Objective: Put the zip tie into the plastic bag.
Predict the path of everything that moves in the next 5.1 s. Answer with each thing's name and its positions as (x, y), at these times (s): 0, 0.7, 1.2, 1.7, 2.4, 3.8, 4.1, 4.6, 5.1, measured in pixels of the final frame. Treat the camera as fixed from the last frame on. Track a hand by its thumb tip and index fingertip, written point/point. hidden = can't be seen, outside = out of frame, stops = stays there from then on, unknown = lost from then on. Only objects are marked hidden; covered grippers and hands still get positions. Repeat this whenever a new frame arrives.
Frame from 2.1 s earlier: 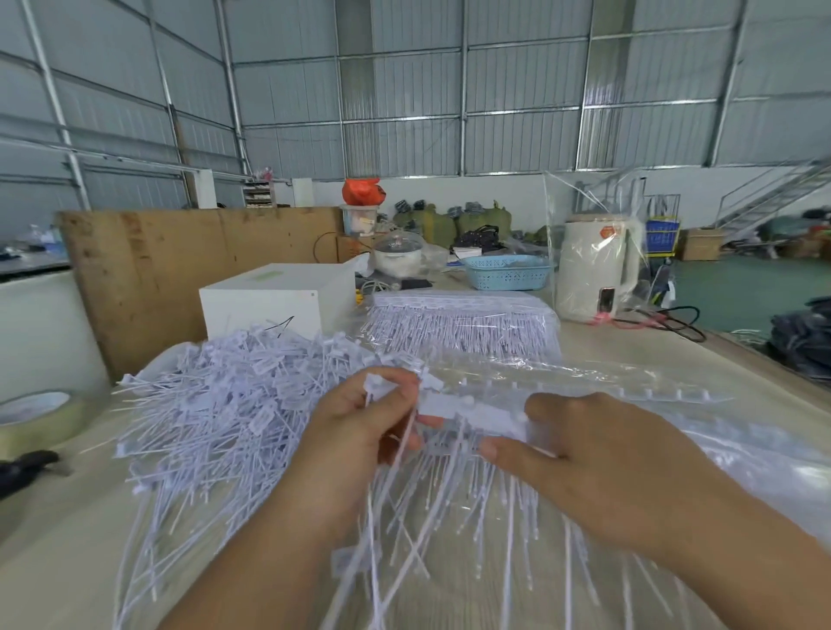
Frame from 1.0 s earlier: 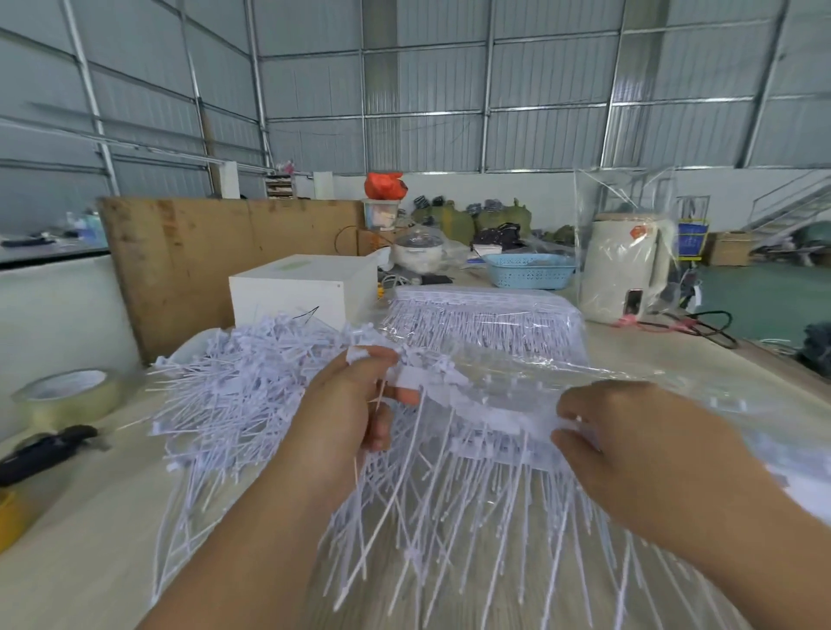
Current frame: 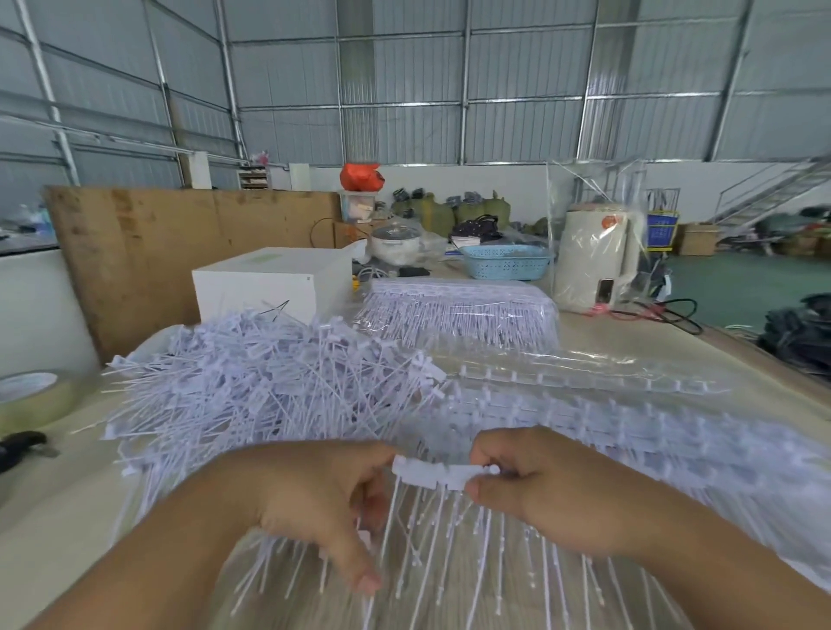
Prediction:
strip of white zip ties: (444, 478) (443, 538) (462, 458) (453, 441) (461, 399) (438, 410) (450, 437) (465, 443) (458, 464)
left hand: (390, 578)/(405, 496) (393, 467)/(417, 413) (420, 421)/(438, 448) (451, 449)/(451, 440) (465, 406)/(401, 458) (368, 327)/(396, 362) (458, 378)/(495, 398) (459, 421)/(491, 424) (474, 450)/(482, 464)
right hand: (459, 480)/(482, 496) (457, 553)/(479, 555) (475, 470)/(496, 482) (465, 443)/(489, 470) (464, 389)/(478, 424) (452, 397)/(474, 438) (462, 410)/(484, 456) (488, 437)/(471, 338) (468, 425)/(422, 417)

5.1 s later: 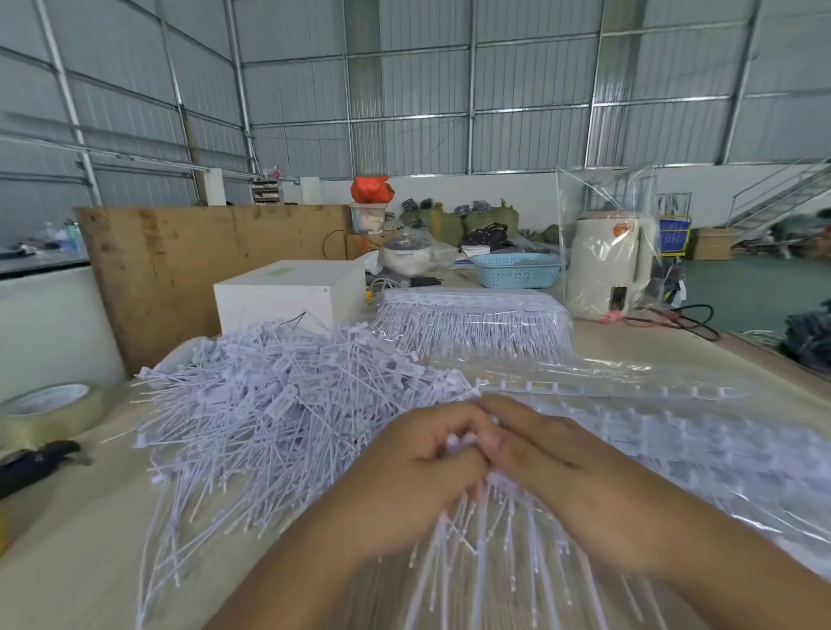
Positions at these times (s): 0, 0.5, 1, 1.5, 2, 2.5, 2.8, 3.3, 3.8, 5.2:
strip of white zip ties: (480, 468) (482, 479) (475, 410) (478, 418) (446, 410) (467, 439) (454, 431) (456, 407) hidden hidden
left hand: (495, 454)/(504, 468) (506, 517)/(462, 491) (498, 417)/(435, 439) (459, 361)/(449, 435) (333, 352)/(344, 344) (482, 388)/(489, 409) (461, 395)/(469, 394) (503, 425)/(486, 426) (394, 418)/(381, 362) (490, 431)/(413, 448)
right hand: (491, 430)/(444, 423) (486, 497)/(514, 505) (494, 398)/(501, 429) (481, 400)/(495, 444) (488, 376)/(495, 432) (475, 408)/(491, 479) (452, 416)/(447, 491) (440, 483)/(425, 496) (421, 505)/(433, 512) (482, 421)/(521, 448)

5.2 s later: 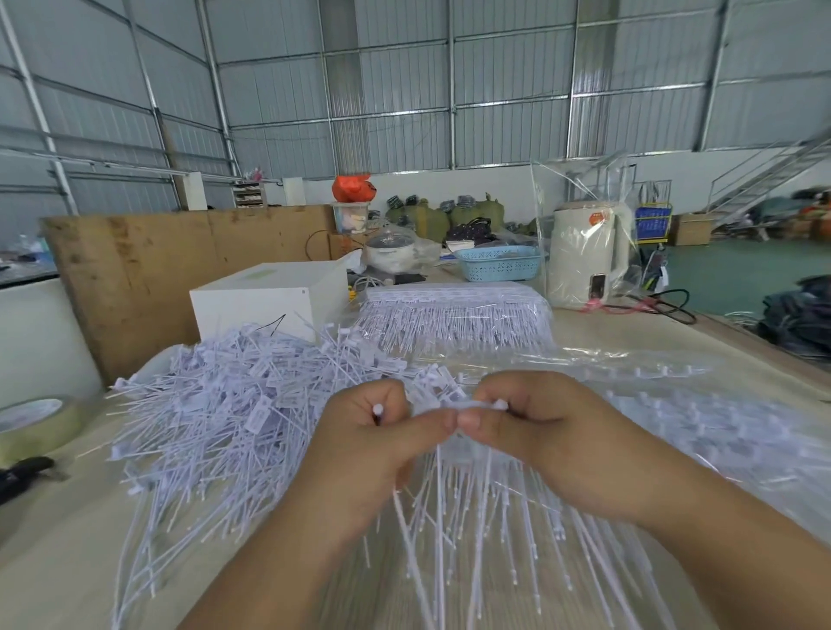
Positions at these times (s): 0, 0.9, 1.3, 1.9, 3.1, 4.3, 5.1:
bunch of white zip ties: (452, 422) (449, 448) (444, 394) (448, 458) (433, 446) stops
left hand: (465, 424)/(386, 445) (461, 451)/(419, 456) (443, 386)/(374, 419) (448, 472)/(490, 459) (449, 465)/(462, 451) (446, 476)/(461, 449) (470, 431)/(447, 442)
right hand: (453, 415)/(495, 439) (444, 465)/(505, 489) (459, 378)/(506, 426) (436, 467)/(475, 474) (443, 445)/(488, 482) (453, 447)/(486, 467) (448, 434)/(503, 460)

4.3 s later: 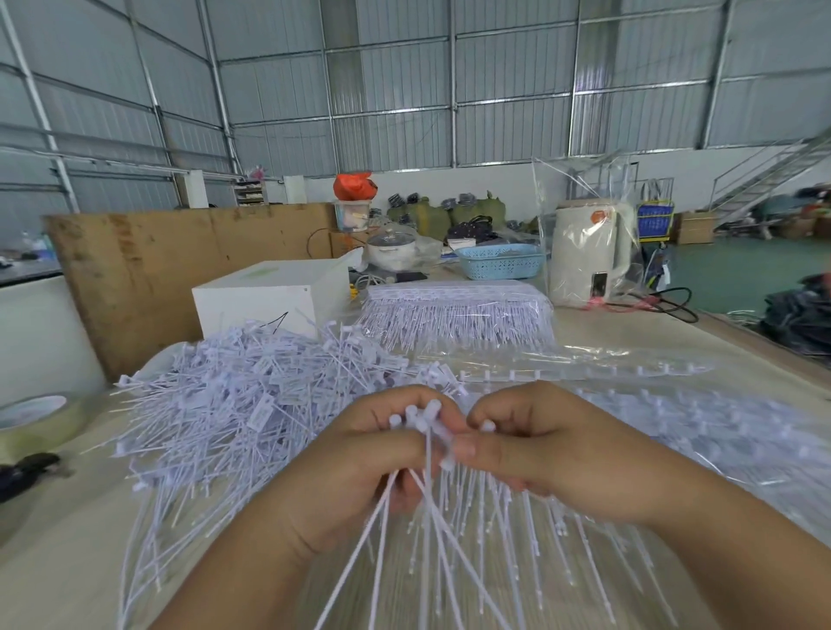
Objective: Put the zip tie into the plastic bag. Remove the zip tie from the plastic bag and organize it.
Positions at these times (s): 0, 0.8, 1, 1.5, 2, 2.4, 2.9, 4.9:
bunch of white zip ties: (431, 435) (435, 440) (430, 419) (442, 437) (401, 422) (429, 411) (360, 368) hidden
left hand: (449, 474)/(465, 447) (474, 429)/(451, 439) (440, 386)/(438, 406) (472, 445)/(494, 400) (405, 402)/(409, 362) (467, 415)/(475, 447) (379, 409)/(340, 362) (400, 363)/(437, 395)
right hand: (457, 444)/(490, 465) (451, 431)/(507, 457) (449, 385)/(486, 434) (456, 428)/(476, 444) (374, 527)/(371, 508) (409, 465)/(384, 482) (449, 518)/(461, 509) (453, 426)/(469, 448)

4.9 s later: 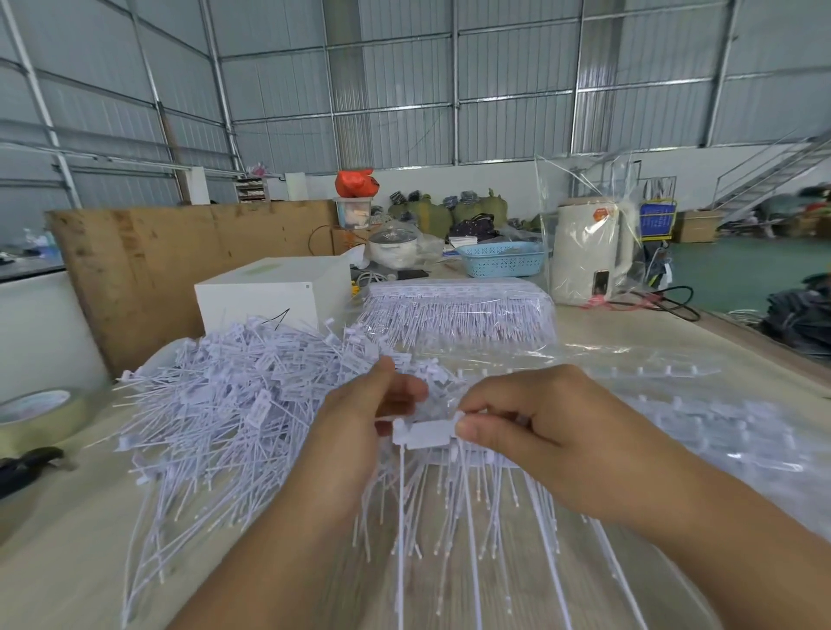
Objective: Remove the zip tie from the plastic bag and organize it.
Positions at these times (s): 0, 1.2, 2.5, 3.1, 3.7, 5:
strip of white zip ties: (441, 435) (522, 358) (408, 346) (441, 384) (449, 389) (459, 414)
left hand: (402, 358)/(438, 391) (360, 364)/(361, 364) (324, 371)/(331, 374) (332, 369)/(345, 375) (422, 400)/(417, 379) (443, 391)/(471, 409)
right hand: (455, 421)/(470, 442) (521, 337)/(531, 382) (464, 374)/(474, 381) (529, 380)/(472, 367) (488, 369)/(529, 399) (441, 438)/(435, 390)

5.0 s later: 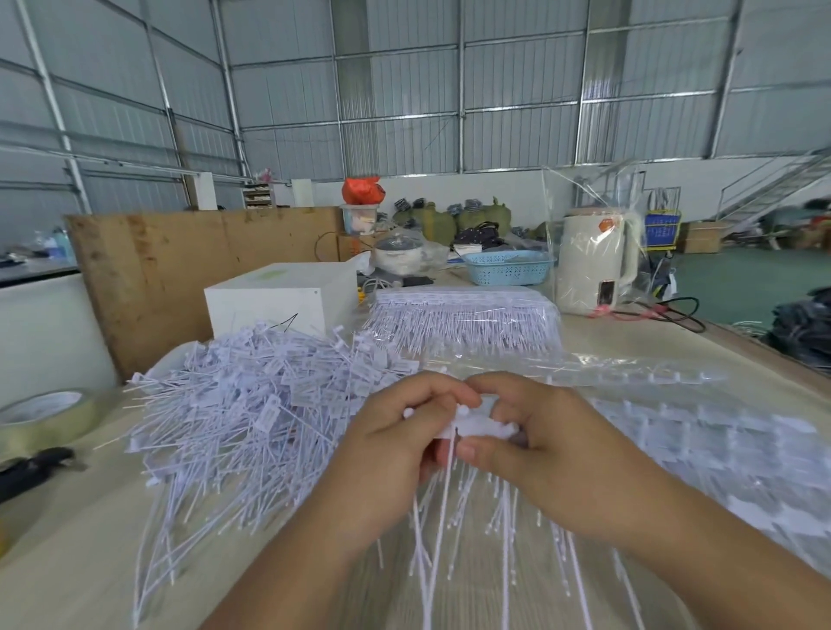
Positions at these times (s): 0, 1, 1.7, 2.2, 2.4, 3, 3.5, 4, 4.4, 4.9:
strip of white zip ties: (470, 422) (456, 412) (458, 437) (454, 405) (452, 395) (446, 408) (440, 412) (453, 432) (445, 444) (450, 407)
left hand: (454, 399)/(482, 417) (470, 413)/(405, 430) (477, 447)/(501, 439) (478, 432)/(410, 423) (462, 393)/(414, 414) (404, 341)/(407, 400) (335, 338)/(361, 392) (446, 375)/(475, 405) (476, 476)/(476, 449) (444, 394)/(422, 404)
right hand: (452, 445)/(445, 398) (468, 385)/(527, 428) (460, 430)/(472, 427) (469, 414)/(486, 430) (468, 392)/(498, 424) (447, 411)/(469, 434) (448, 404)/(479, 439) (452, 450)/(475, 463) (451, 449)/(486, 463) (457, 410)/(494, 442)

